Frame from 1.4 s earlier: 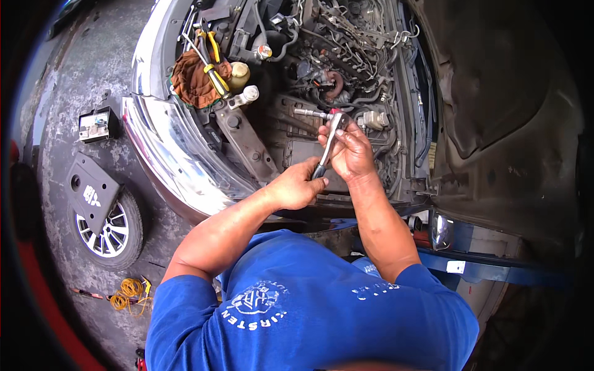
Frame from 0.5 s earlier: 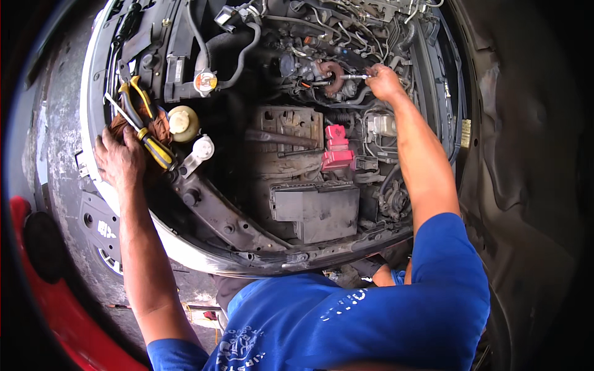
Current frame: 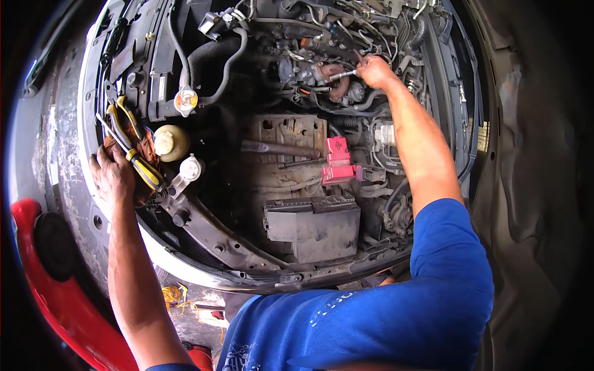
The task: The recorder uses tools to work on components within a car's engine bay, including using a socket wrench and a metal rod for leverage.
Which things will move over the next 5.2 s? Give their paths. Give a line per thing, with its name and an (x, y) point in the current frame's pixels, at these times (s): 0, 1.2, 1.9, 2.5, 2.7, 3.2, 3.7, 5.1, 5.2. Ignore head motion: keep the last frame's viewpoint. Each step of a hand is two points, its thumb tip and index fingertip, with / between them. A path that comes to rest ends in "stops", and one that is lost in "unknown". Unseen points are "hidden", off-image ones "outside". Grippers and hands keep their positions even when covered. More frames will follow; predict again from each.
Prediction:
ratchet socket wrench with dark grip: (355, 68) (346, 72) (333, 69) (324, 49) (346, 81) (323, 62) (321, 57) (317, 58) (311, 40)
left hand: (115, 145)/(97, 145) (118, 146)/(100, 147) (194, 109)/(166, 90) (296, 9)/(282, 15) (333, 82)/(322, 80) (308, 34)/(300, 44) (315, 48)/(303, 43) (295, 71)/(290, 58) (282, 38)/(277, 26)
right hand: (358, 72)/(361, 69) (349, 74)/(353, 69) (354, 70)/(356, 66) (343, 67)/(346, 65) (350, 73)/(352, 69) (347, 69)/(345, 65) (342, 64)/(340, 56) (333, 54)/(341, 44) (328, 51)/(338, 42)

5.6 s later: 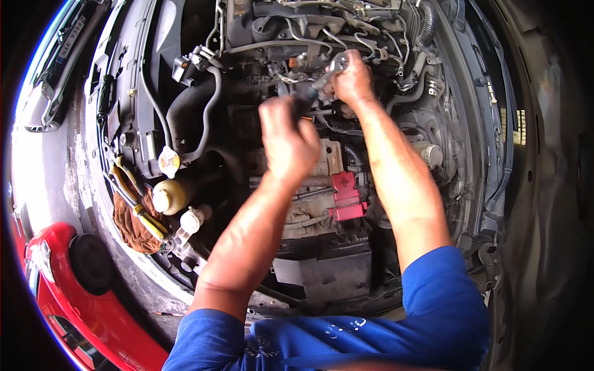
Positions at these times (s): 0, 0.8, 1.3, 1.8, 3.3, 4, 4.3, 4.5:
ratchet socket wrench with dark grip: (318, 84) (306, 69) (306, 74) (329, 90) (317, 81) (309, 68) (300, 70) (317, 88)
metal leverage pipe: (308, 182) (308, 182) (308, 182) (308, 182) (308, 182) (308, 182) (308, 182) (272, 193)
left hand: (296, 117)/(290, 95) (273, 45)/(261, 49) (265, 67)/(264, 74) (332, 133)/(312, 111) (310, 118)/(295, 97) (281, 100)/(270, 70) (284, 186)/(281, 168) (283, 186)/(283, 176)

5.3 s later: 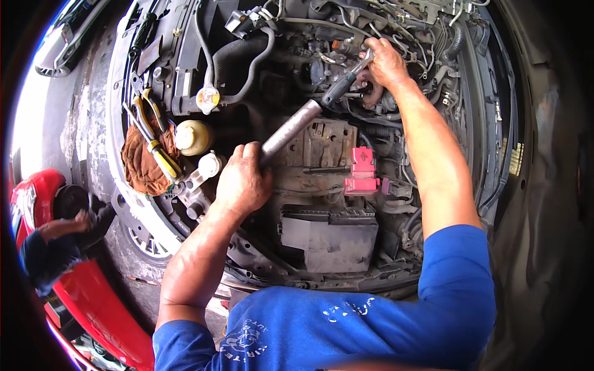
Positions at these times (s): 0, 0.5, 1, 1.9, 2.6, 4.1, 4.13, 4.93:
ratchet socket wrench with dark grip: (350, 77) (367, 78) (359, 63) (361, 56) (365, 56) hidden hidden hidden
metal leverage pipe: (282, 136) (345, 184) (313, 133) (327, 105) (312, 100) (316, 125) (315, 124) (313, 95)
left hand: (264, 168)/(256, 144) (332, 183)/(322, 151) (279, 120)/(281, 92) (298, 97)/(301, 67) (254, 103)/(265, 81) (284, 114)/(288, 99) (283, 117)/(286, 100) (258, 102)/(270, 80)
right hand: (364, 54)/(365, 43) (362, 53)/(366, 42) (363, 49)/(369, 33) (361, 46)/(364, 32) (370, 50)/(372, 42) (340, 73)/(340, 63) (340, 73)/(339, 64) (334, 64)/(332, 52)

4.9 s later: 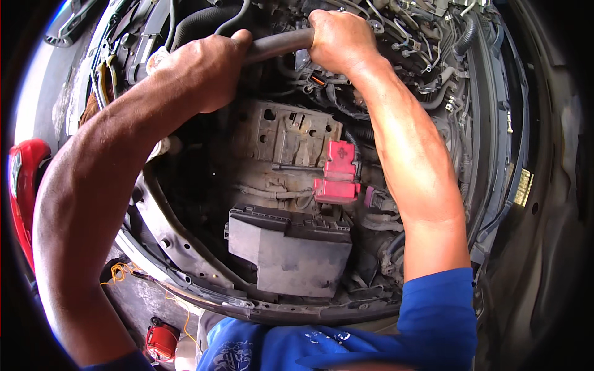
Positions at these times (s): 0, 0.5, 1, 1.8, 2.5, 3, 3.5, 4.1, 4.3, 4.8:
ratchet socket wrench with dark grip: hidden (370, 37) (382, 46) (381, 62) (374, 53) (369, 47) (370, 56) (378, 61) (380, 63) (387, 68)
metal leverage pipe: (267, 47) (312, 82) (306, 15) (336, 117) (309, 69) (289, 39) (299, 72) (324, 98) (331, 106) (348, 125)
left hand: (219, 71)/(238, 48) (274, 120)/(264, 102) (247, 1)/outside (308, 162)/(292, 131) (258, 64)/(255, 53) (253, 51)/(252, 39) (272, 88)/(269, 70) (255, 69)/(251, 56) (257, 57)/(258, 43) (313, 162)/(304, 138)
right hand: (321, 41)/(320, 28) (371, 36)/(371, 19) (378, 54)/(391, 43) (380, 60)/(379, 52) (380, 51)/(379, 43) (373, 55)/(381, 48) (378, 48)/(381, 39) (378, 49)/(378, 39) (377, 51)/(378, 41) (383, 44)/(381, 39)

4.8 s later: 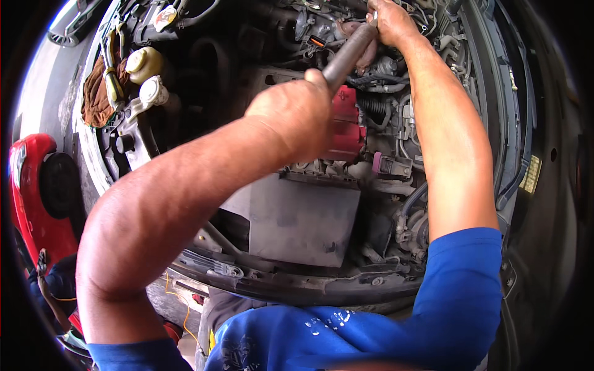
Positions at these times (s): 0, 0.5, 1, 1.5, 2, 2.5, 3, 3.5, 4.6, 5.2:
ratchet socket wrench with dark grip: (373, 19) (357, 18) (357, 9) (372, 8) outside outside outside hidden outside outside
metal leverage pipe: (339, 67) (286, 16) (280, 7) (294, 4) outside (315, 34) outside outside (312, 26) outside
left hand: (304, 107)/(294, 84) (244, 26)/(242, 15) (237, 16)/(240, 6) (235, 8)/outside outside (288, 76)/(270, 54) (231, 7)/outside (229, 5)/outside (283, 70)/(274, 44) (234, 11)/outside
right hand: (370, 6)/(367, 3) (364, 11)/(366, 1) (366, 12)/(369, 7) (368, 10)/(376, 6) (353, 1)/outside (348, 2)/outside outside outside (354, 1)/outside outside

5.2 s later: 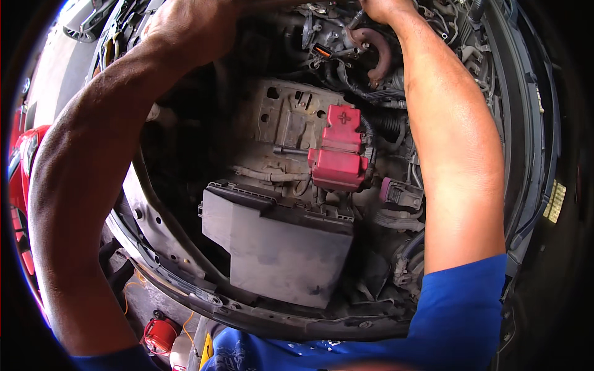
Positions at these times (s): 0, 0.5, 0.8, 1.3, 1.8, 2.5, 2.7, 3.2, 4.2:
ratchet socket wrench with dark grip: outside (361, 2) (359, 4) outside (389, 15) (391, 16) (389, 19) (381, 12) (384, 10)
metal leverage pipe: (269, 3) outside outside (290, 11) outside (317, 32) (324, 45) outside (302, 4)
left hand: (229, 18)/(235, 5) (225, 17)/outside (218, 18)/outside (234, 33)/(240, 17) outside (264, 73)/(269, 38) (270, 75)/(271, 49) (237, 5)/outside (256, 15)/(261, 1)
right hand: outside outside outside outside (386, 23)/(404, 24) (383, 25)/(396, 17) (388, 27)/(396, 16) (374, 23)/(378, 16) (381, 22)/(389, 16)

